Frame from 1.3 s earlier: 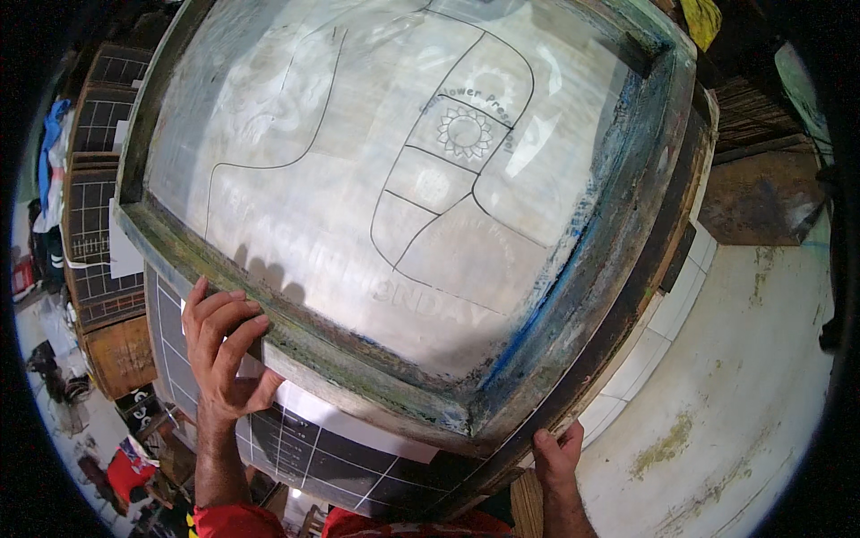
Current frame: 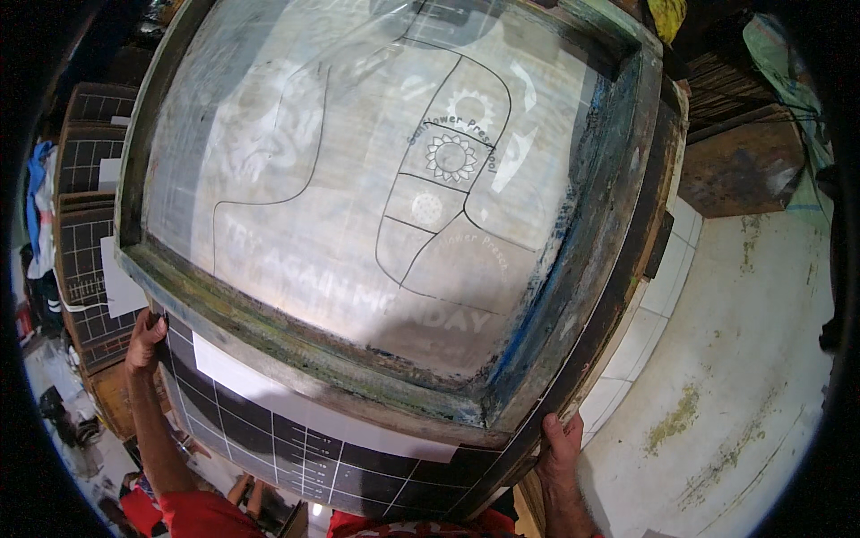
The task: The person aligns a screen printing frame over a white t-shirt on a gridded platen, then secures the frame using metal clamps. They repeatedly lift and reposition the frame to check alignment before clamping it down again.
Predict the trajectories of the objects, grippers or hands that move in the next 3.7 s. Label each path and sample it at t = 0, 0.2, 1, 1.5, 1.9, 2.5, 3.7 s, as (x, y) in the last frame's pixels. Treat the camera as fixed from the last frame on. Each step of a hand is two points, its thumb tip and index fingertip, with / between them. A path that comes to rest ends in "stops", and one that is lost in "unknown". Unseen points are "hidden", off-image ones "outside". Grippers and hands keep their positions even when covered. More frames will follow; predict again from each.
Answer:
left hand: (160, 322)/(158, 302) (160, 321)/(156, 302) (161, 316)/(162, 296) (162, 326)/(161, 297) (163, 323)/(159, 293) (163, 319)/(160, 292) (166, 304)/(164, 276)
right hand: (546, 416)/(553, 394) (546, 416)/(553, 397) (554, 409)/(553, 388) (555, 411)/(554, 389) (553, 411)/(554, 391) (553, 411)/(555, 390) (561, 400)/(573, 373)

